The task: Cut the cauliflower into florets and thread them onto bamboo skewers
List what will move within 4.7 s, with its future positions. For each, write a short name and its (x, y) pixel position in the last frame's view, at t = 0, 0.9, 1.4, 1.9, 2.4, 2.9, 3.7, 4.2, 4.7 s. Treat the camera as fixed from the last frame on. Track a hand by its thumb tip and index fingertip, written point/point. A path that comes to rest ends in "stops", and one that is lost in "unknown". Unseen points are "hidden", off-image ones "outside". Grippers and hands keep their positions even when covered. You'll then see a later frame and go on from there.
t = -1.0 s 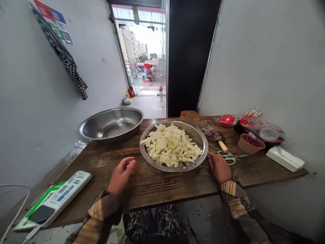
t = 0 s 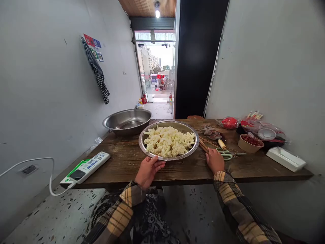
bundle of bamboo skewers: (204, 146) (206, 150) (206, 136) (209, 130) (191, 129) (182, 132) (210, 138) (211, 141) (208, 141)
small bundle of bamboo skewers: hidden hidden hidden hidden hidden hidden (159, 132) (145, 149) (136, 157)
left hand: (159, 156)/(157, 157) (159, 157)/(159, 161) (171, 168)/(174, 171) (172, 148)/(175, 152) (179, 127)/(182, 130) (178, 128)/(184, 132) (157, 119)/(155, 120) (144, 133)/(147, 135) (138, 140)/(139, 140)
right hand: (207, 154)/(208, 150) (203, 154)/(206, 150) (209, 146)/(210, 146) (207, 136)/(209, 140) (191, 140)/(195, 145) (188, 145)/(191, 152) (213, 149)/(214, 149) (219, 147)/(214, 143) (194, 145)/(195, 142)

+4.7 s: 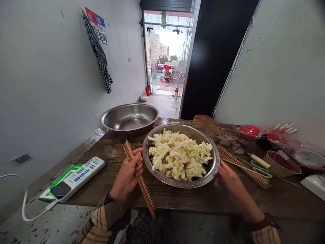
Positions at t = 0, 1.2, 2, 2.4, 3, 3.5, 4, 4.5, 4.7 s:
steel bowl of cauliflower: (181, 155) (188, 142) stops
small bundle of bamboo skewers: (139, 178) (170, 184) (245, 166) hidden hidden hidden hidden hidden hidden
single bamboo skewer: hidden hidden hidden hidden hidden (220, 183) (221, 181) (195, 166) (193, 165)
left hand: (143, 153)/(143, 151) (172, 176)/(176, 182) (182, 160)/(180, 161) (181, 159)/(180, 162) (173, 160)/(175, 159) (185, 148)/(186, 148) (179, 140)/(181, 141) (181, 144)/(184, 142) (182, 147)/(185, 146)
right hand: (217, 166)/(215, 158) (179, 203)/(179, 181) (235, 167)/(232, 163) (236, 164)/(233, 163) unknown

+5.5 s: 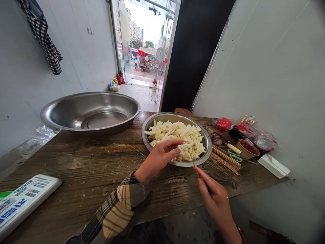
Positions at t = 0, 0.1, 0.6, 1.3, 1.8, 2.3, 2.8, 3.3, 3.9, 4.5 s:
single bamboo skewer: (194, 167) (195, 166) (193, 167) (191, 167) (190, 167) (191, 165) (196, 165) (203, 170) (207, 173) (195, 169)
long-stemmed cauliflower floret: (180, 148) (181, 148) (177, 145) (177, 146) (178, 147) (180, 149) (191, 161) (198, 162) (201, 167) (188, 165)
left hand: (182, 149)/(185, 141) (182, 150)/(186, 145) (180, 147)/(181, 144) (180, 149)/(181, 146) (181, 149)/(183, 148) (184, 151)/(184, 149) (191, 160)/(193, 159) (184, 143)/(186, 139) (185, 140)/(185, 141) (184, 143)/(182, 151)
right hand: (199, 181)/(194, 167) (199, 181)/(194, 167) (197, 183)/(192, 167) (196, 183)/(190, 168) (196, 183)/(190, 169) (197, 180)/(191, 168) (198, 175)/(192, 165) (206, 173)/(199, 168) (210, 178)/(202, 171) (197, 176)/(191, 167)

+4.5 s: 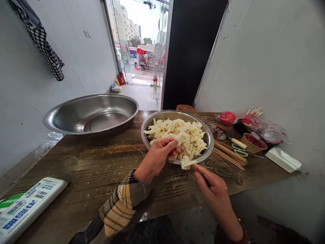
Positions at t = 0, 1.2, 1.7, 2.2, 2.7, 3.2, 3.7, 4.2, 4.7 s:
single bamboo skewer: (194, 167) (196, 172) (195, 171) (196, 172) (209, 181) (216, 182) (219, 183) (200, 177) (196, 174)
long-stemmed cauliflower floret: (187, 163) (190, 169) (189, 168) (189, 171) (201, 179) (210, 177) (212, 180) (192, 176) (189, 173)
round cauliflower floret: (180, 140) (189, 148) (189, 148) (199, 161) (212, 171) (221, 169) (222, 171) (200, 166) (197, 163)
small cauliflower floret: hidden hidden hidden hidden hidden hidden (186, 143) (179, 142) (179, 149)
left hand: (181, 142)/(180, 150) (186, 151)/(184, 152) (190, 156)/(188, 157) (193, 159)/(194, 166) (198, 163)/(201, 166) (185, 148)/(185, 147) (189, 146)/(187, 146) (176, 145)/(177, 142) (180, 154)/(180, 145)
right hand: (196, 175)/(190, 165) (199, 178)/(193, 172) (198, 176)/(192, 171) (197, 176)/(193, 176) (207, 183)/(207, 190) (217, 184)/(214, 188) (220, 185)/(216, 191) (201, 180)/(196, 182) (197, 177)/(193, 179)

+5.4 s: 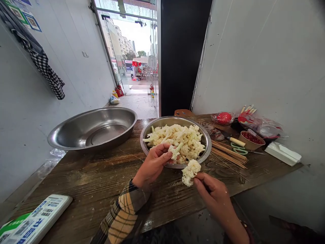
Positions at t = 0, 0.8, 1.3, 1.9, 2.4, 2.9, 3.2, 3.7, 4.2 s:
single bamboo skewer: (194, 178) (197, 178) (194, 179) (193, 179) (193, 178) (192, 177) (196, 183) (203, 178) (208, 179)
long-stemmed cauliflower floret: (188, 178) (190, 179) (187, 179) (187, 179) (187, 178) (186, 177) (188, 182) (197, 176) (202, 176)
round cauliflower floret: (193, 167) (197, 169) (193, 169) (193, 169) (193, 167) (193, 167) (196, 173) (205, 167) (211, 168)
small cauliflower floret: (174, 152) (176, 156) (174, 155) (174, 155) (175, 156) (181, 163) (180, 169) (192, 163) (198, 163)
left hand: (174, 153)/(173, 151) (175, 156)/(177, 155) (182, 158)/(176, 154) (178, 159)/(175, 153) (179, 161)/(177, 156) (182, 161)/(186, 159) (186, 168)/(188, 170) (170, 151)/(175, 146) (164, 147)/(167, 140)
right hand: (195, 180)/(191, 182) (198, 182)/(195, 185) (195, 181)/(191, 183) (194, 181)/(190, 184) (194, 179)/(191, 185) (192, 178)/(191, 186) (195, 186)/(194, 187) (203, 181)/(203, 182) (208, 180)/(207, 184)

